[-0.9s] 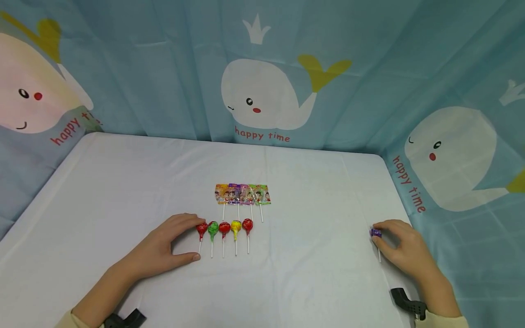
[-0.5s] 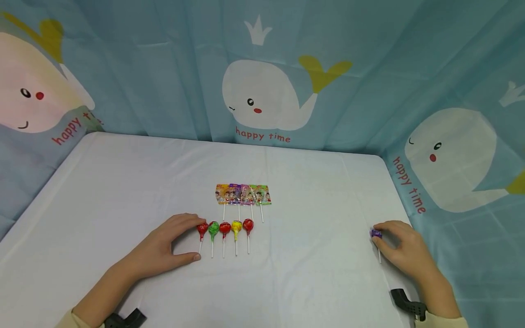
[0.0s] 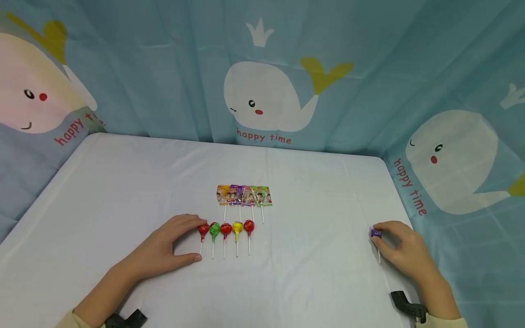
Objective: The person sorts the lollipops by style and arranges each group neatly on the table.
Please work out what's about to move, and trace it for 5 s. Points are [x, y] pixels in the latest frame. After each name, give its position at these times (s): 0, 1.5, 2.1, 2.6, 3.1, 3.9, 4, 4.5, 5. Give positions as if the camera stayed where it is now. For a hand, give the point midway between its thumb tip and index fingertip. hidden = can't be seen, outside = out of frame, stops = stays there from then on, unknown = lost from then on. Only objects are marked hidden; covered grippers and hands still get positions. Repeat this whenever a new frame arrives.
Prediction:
purple round lollipop: [377, 238] [350, 220] [335, 219] [317, 217] [305, 219] [281, 224] [278, 225] [262, 229] [259, 230]
right hand: [371, 236] [343, 218] [329, 217] [310, 215] [298, 217] [273, 223] [270, 223] [254, 228] [250, 228]

